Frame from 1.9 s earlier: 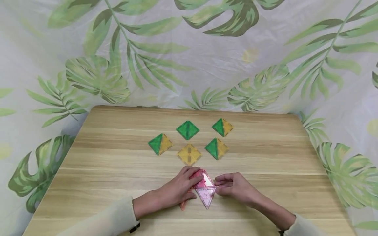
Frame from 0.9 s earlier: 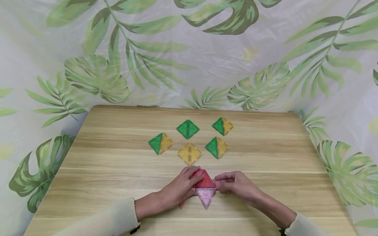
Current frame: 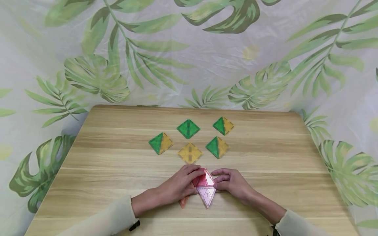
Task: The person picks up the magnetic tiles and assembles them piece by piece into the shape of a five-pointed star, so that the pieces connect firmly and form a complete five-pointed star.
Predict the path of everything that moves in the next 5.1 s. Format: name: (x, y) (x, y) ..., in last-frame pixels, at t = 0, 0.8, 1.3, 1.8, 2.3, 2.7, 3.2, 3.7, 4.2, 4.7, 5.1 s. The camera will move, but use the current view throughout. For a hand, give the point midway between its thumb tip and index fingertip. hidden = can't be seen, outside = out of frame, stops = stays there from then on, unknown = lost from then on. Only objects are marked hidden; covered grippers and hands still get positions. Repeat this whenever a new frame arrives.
left hand: (195, 180) (193, 171) (193, 168) (192, 168) (191, 168) (193, 167) stops

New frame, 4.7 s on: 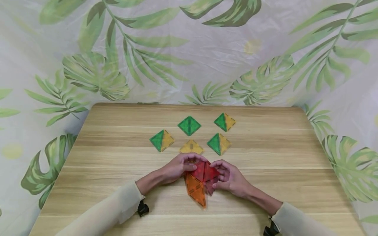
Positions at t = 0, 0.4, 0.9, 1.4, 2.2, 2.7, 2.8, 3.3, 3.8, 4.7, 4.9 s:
left hand: (195, 163) (195, 163) (195, 162) (194, 163) (193, 163) (192, 163) (192, 163) (192, 165) (190, 166) (184, 172) (184, 173)
right hand: (204, 175) (203, 174) (203, 174) (201, 176) (199, 186) (199, 187) (199, 187) (200, 187) (201, 186) stops

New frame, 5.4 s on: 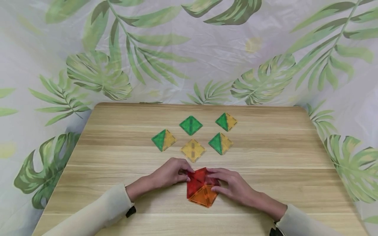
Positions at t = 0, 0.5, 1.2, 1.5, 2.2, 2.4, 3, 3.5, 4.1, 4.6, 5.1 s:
yellow magnetic tile diamond: (193, 150) (193, 150) (193, 150) (192, 151) (192, 150) (193, 151) (193, 151) (190, 150) (188, 159) (188, 161) (187, 165)
left hand: (186, 176) (187, 178) (180, 158) (178, 149) (180, 150) (179, 149) (181, 147) (176, 148) (174, 160) (174, 163) (174, 166)
right hand: (202, 182) (200, 179) (196, 158) (194, 148) (194, 149) (194, 149) (194, 148) (190, 146) (187, 154) (185, 156) (184, 160)

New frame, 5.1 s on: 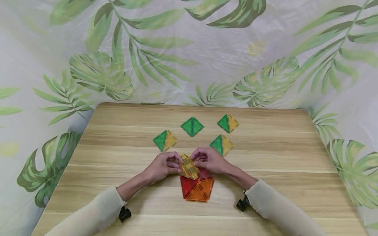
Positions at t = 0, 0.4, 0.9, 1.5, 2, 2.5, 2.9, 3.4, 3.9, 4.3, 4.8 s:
green and yellow magnetic tile diamond: (221, 144) (221, 144) (221, 144) (221, 144) (220, 147) (221, 146) (222, 147) (219, 146) (215, 152) (210, 161) (207, 167)
left hand: (175, 168) (173, 163) (190, 138) (206, 141) (210, 143) (210, 142) (210, 144) (208, 142) (204, 145) (201, 153) (198, 158)
right hand: (185, 161) (188, 158) (213, 144) (225, 144) (224, 145) (223, 145) (223, 146) (220, 145) (217, 152) (212, 163) (209, 169)

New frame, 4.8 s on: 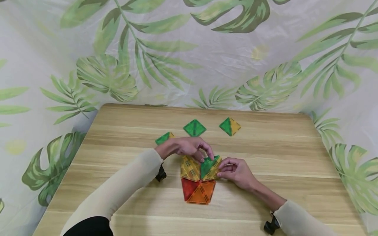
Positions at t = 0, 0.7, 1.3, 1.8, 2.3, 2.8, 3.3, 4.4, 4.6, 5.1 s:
red, orange and pink magnetic tile assembly: (198, 189) (198, 188) (197, 185) (197, 183) (199, 180) (201, 175) (205, 168) stops
yellow magnetic tile diamond: (190, 168) (189, 168) (188, 167) (186, 167) (184, 168) (183, 169) (187, 173) (193, 183) stops
green and yellow magnetic tile diamond: (210, 168) (208, 169) (206, 166) (204, 163) (201, 158) (196, 154) (192, 154) (185, 169) stops
left hand: (200, 160) (199, 162) (196, 160) (193, 157) (189, 153) (188, 147) (183, 150) (185, 150) (195, 136) (208, 119)
right hand: (211, 171) (208, 171) (206, 166) (201, 167) (198, 172) (201, 168) (206, 161) (207, 150) (216, 142) (234, 128)

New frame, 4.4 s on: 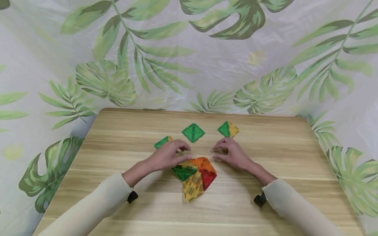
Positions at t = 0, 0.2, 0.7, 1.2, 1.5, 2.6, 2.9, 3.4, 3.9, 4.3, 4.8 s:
green and yellow magnetic tile diamond: (228, 130) (228, 130) (228, 130) (228, 130) (228, 131) (228, 132) (228, 132) (227, 133) (224, 134) (214, 141) (202, 148)
left hand: (184, 153) (193, 139) (206, 122) (210, 124) (214, 128) (216, 128) (216, 128) (215, 129) (212, 130) (201, 135) (190, 143)
right hand: (206, 153) (215, 145) (233, 131) (232, 129) (231, 129) (228, 132) (227, 133) (225, 134) (224, 133) (214, 140) (203, 147)

